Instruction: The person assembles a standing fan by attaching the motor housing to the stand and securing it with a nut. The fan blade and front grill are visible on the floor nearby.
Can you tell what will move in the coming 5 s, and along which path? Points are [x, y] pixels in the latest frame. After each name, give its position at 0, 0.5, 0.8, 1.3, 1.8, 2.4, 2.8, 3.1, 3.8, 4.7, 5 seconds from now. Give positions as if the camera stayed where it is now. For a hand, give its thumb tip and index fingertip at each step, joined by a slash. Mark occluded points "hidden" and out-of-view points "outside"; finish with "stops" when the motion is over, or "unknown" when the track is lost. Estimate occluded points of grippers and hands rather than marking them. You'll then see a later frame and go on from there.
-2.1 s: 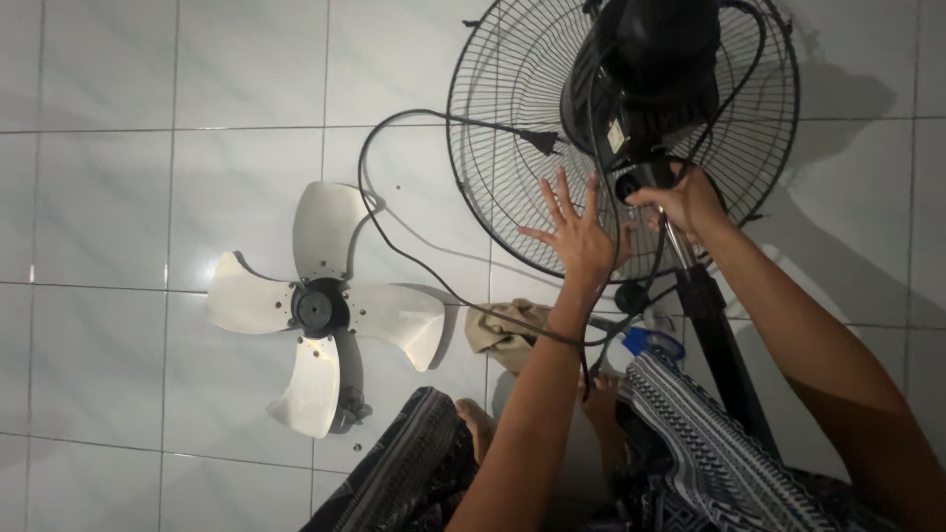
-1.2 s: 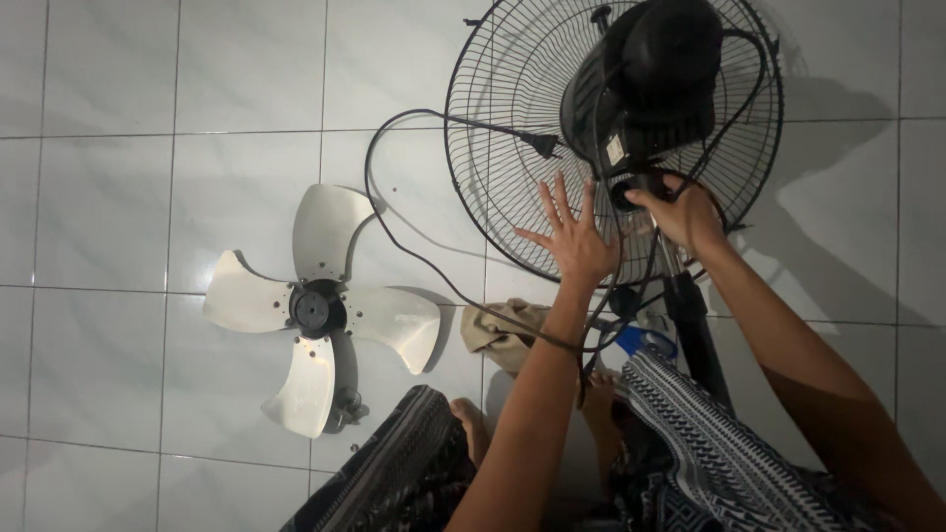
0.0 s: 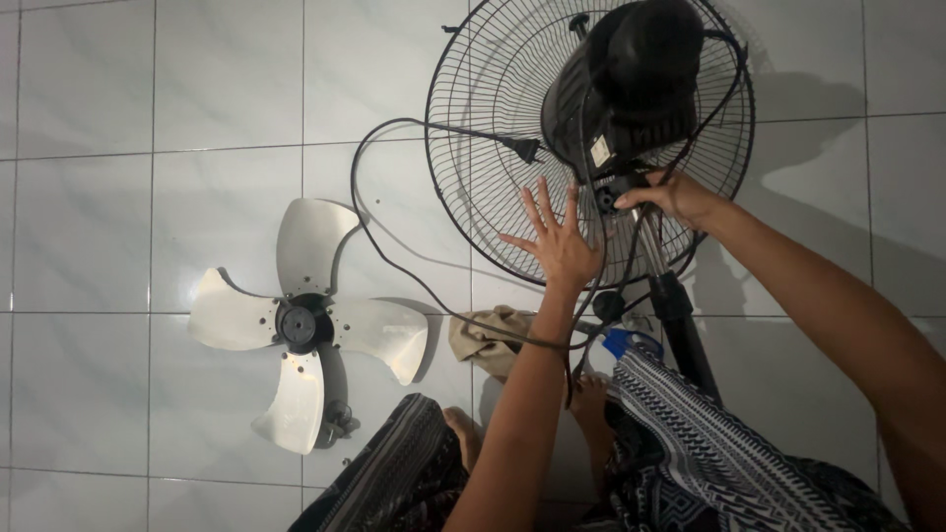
black standing fan with rear grill: [621, 133] [618, 132] [616, 131] [613, 133] [614, 127] [611, 145] [603, 140] [600, 143] [618, 137] [619, 138] [614, 123]
left hand: [604, 226]/[572, 182] [611, 235]/[572, 186] [594, 233]/[572, 185] [587, 237]/[572, 187] [607, 220]/[572, 180] [634, 244]/[552, 181] [630, 243]/[555, 174] [630, 240]/[555, 172] [608, 241]/[565, 190] [506, 354]/[514, 331] [575, 271]/[588, 232]
right hand: [623, 203]/[618, 197] [606, 211]/[618, 193] [601, 208]/[612, 185] [604, 202]/[621, 188] [608, 215]/[623, 181] [638, 265]/[631, 287] [631, 265]/[644, 287] [625, 269]/[636, 290] [625, 260]/[623, 279] [621, 217]/[650, 218] [594, 191]/[618, 192]

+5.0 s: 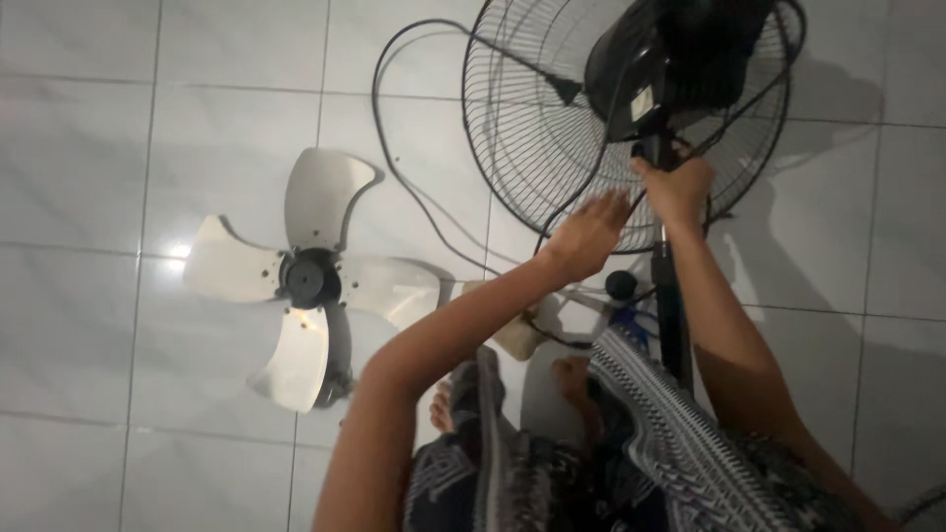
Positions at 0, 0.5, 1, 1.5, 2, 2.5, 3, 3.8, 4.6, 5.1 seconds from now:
black standing fan with rear grill: [665, 92] [663, 94] [664, 90] [677, 92] [678, 101] [677, 100] [675, 99] [646, 111] stops
beige cloth: [519, 335] [519, 335] [519, 335] [519, 335] [519, 335] [519, 335] [519, 335] [519, 335] [474, 324] [652, 281]
right hand: [634, 163]/[657, 166] [635, 160]/[655, 165] [632, 159]/[655, 155] [647, 232]/[661, 232] [649, 230]/[655, 228] [649, 230]/[655, 228] [650, 231]/[656, 229] [619, 223]/[628, 245] [504, 340]/[495, 325] [683, 271]/[671, 268]

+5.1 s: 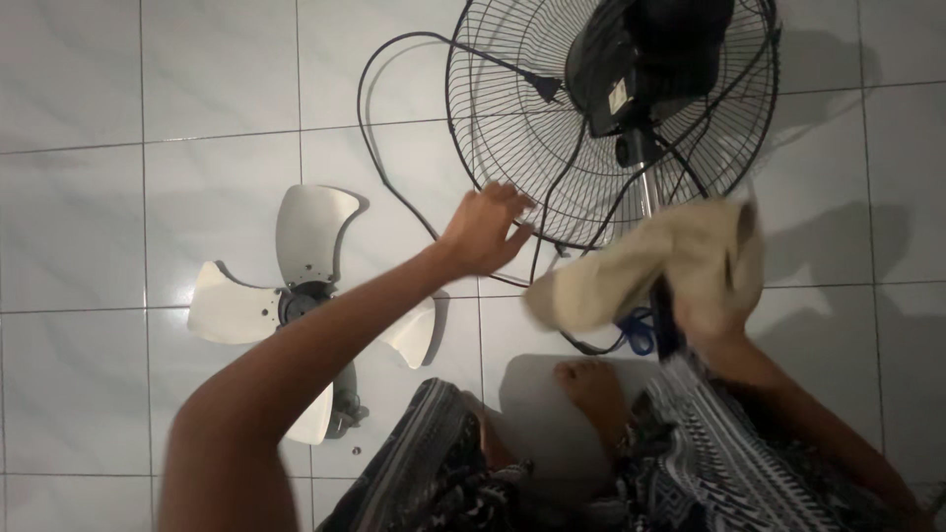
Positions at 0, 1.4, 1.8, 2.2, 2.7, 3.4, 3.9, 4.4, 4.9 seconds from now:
black standing fan with rear grill: [636, 89] [652, 82] [653, 84] [656, 80] [654, 104] [661, 91] [661, 91] [661, 91] [640, 98]
beige cloth: [658, 263] [575, 190] [572, 163] [647, 241] [724, 153] [706, 182] [690, 107] [636, 220] [804, 242]
left hand: [530, 231]/[530, 206] [566, 204]/[549, 134] [570, 210]/[537, 126] [564, 208]/[538, 134] [611, 234]/[618, 175] [665, 188]/[678, 182] [685, 152]/[677, 142] [601, 230]/[594, 215] [665, 247]/[637, 244]
right hand: [688, 249]/[675, 248] [597, 225]/[582, 212] [589, 198]/[582, 176] [701, 213]/[687, 200] [691, 172]/[685, 167] [725, 217]/[711, 194] [708, 206]/[740, 174] [651, 224]/[648, 215] [817, 214]/[789, 205]

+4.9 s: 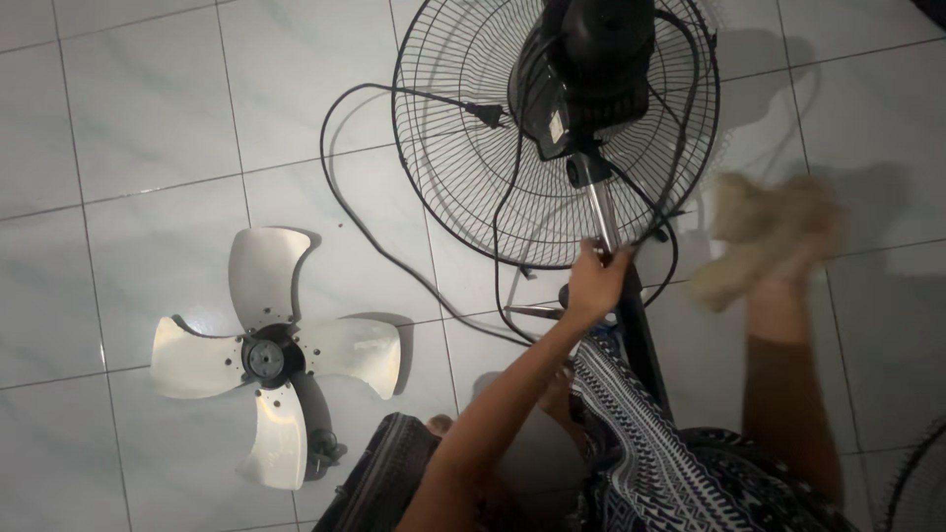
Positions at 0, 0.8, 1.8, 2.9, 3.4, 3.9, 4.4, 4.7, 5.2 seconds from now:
black standing fan with rear grill: [576, 115] [573, 116] [582, 107] [579, 150] stops
beige cloth: [761, 229] [594, 232] [607, 168] [708, 299] stops
left hand: [626, 251]/[601, 249] [645, 297]/[601, 267] [644, 299]/[603, 259] [542, 235]/[537, 244] [344, 258]/[344, 262] [493, 305]/[491, 302] [559, 305]/[565, 294] [524, 313]/[528, 304] [287, 422]/[288, 418]
right hand: [770, 203]/[743, 195] [614, 184]/[617, 208] [580, 185]/[604, 161] [723, 234]/[724, 256] [545, 283]/[542, 275] [602, 300]/[594, 277] [608, 306]/[603, 286] [562, 290]/[561, 274] [420, 426]/[411, 412]

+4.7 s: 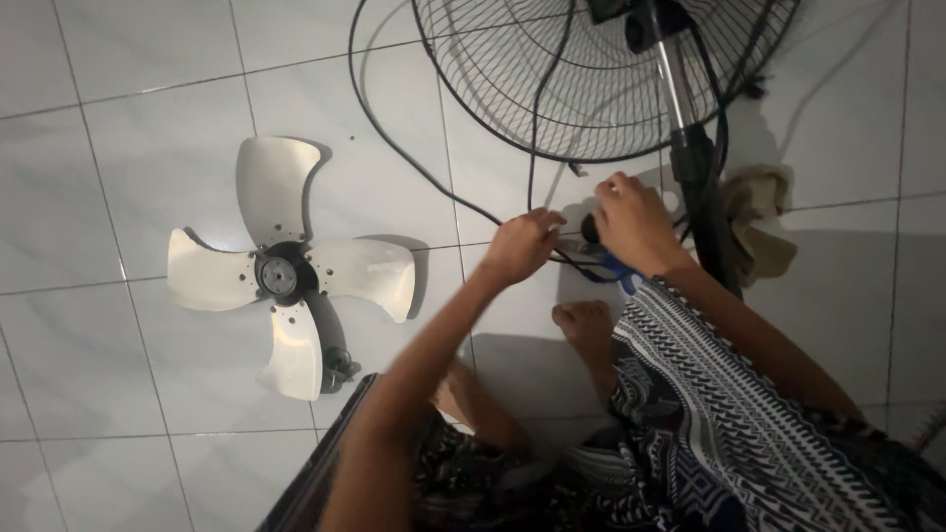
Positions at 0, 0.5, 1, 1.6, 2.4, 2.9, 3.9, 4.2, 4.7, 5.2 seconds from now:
round metal locking disc: [331, 380] [331, 380] [335, 487] [364, 496] [369, 358] [536, 163] [761, 57] [760, 131] [758, 164] [769, 166]
bolt with round metal disc: [344, 366] [344, 366] [350, 470] [382, 483] [427, 303] [768, 183] outside [865, 137] [808, 167] [813, 154]
small metal nut: [341, 387] [341, 387] [368, 502] hidden hidden hidden hidden hidden hidden hidden
left hand: [551, 235]/[556, 225] [295, 319]/[296, 316] [356, 523]/[337, 529] outside/[357, 529] [354, 375]/[338, 372] [541, 185]/[528, 175] [775, 47]/[777, 67] [779, 142]/[775, 133] [809, 173]/[792, 163] [782, 218]/[800, 188]
right hand: [598, 213]/[599, 195] [429, 338]/[420, 323] [334, 508]/[321, 480] [365, 507]/[352, 510] [400, 326]/[394, 323] [806, 191]/[782, 196] outside outside/[935, 167] [904, 197]/[869, 193] [911, 175]/[853, 176]

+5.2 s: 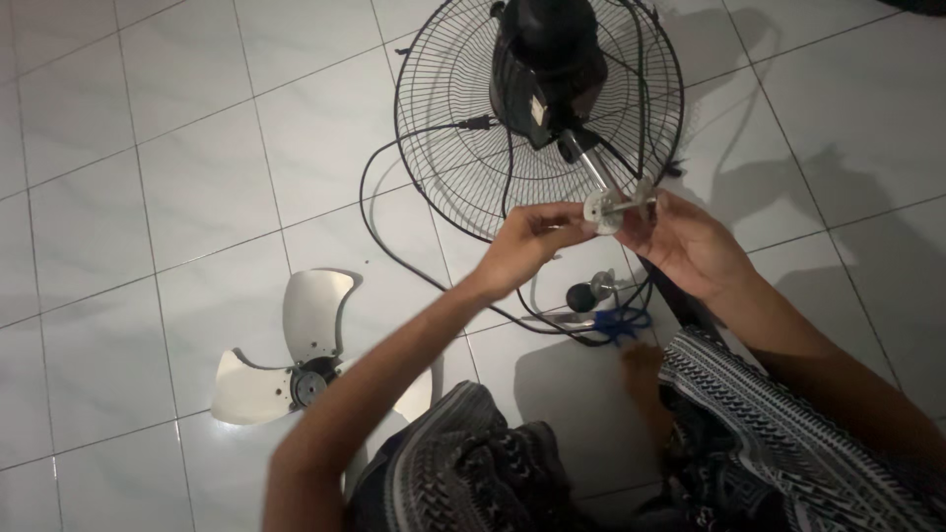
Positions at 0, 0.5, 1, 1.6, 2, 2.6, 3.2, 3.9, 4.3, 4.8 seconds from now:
black standing fan with rear grill: [550, 103] [550, 103] [550, 103] [563, 98] [567, 101] [569, 107] [570, 104] [555, 107] [552, 98] [535, 105]
bolt with round metal disc: [640, 201] [659, 190] [622, 191] [584, 177] [580, 176] [575, 178] [571, 184] [571, 171] [570, 168] [557, 168]
left hand: [584, 231]/[596, 214] [582, 201]/[585, 209] [521, 217]/[518, 213] [578, 192]/[566, 198] [560, 198]/[548, 198] [556, 205]/[547, 204] [563, 199]/[551, 201] [560, 198]/[534, 200] [573, 196]/[560, 206] [559, 197]/[546, 202]
right hand: [663, 194]/[634, 202] [684, 188]/[666, 187] [630, 190]/[632, 192] [596, 171]/[596, 170] [587, 171]/[590, 170] [582, 174]/[587, 172] [574, 182]/[576, 180] [583, 170]/[580, 166] [582, 162]/[573, 161] [572, 167]/[571, 169]

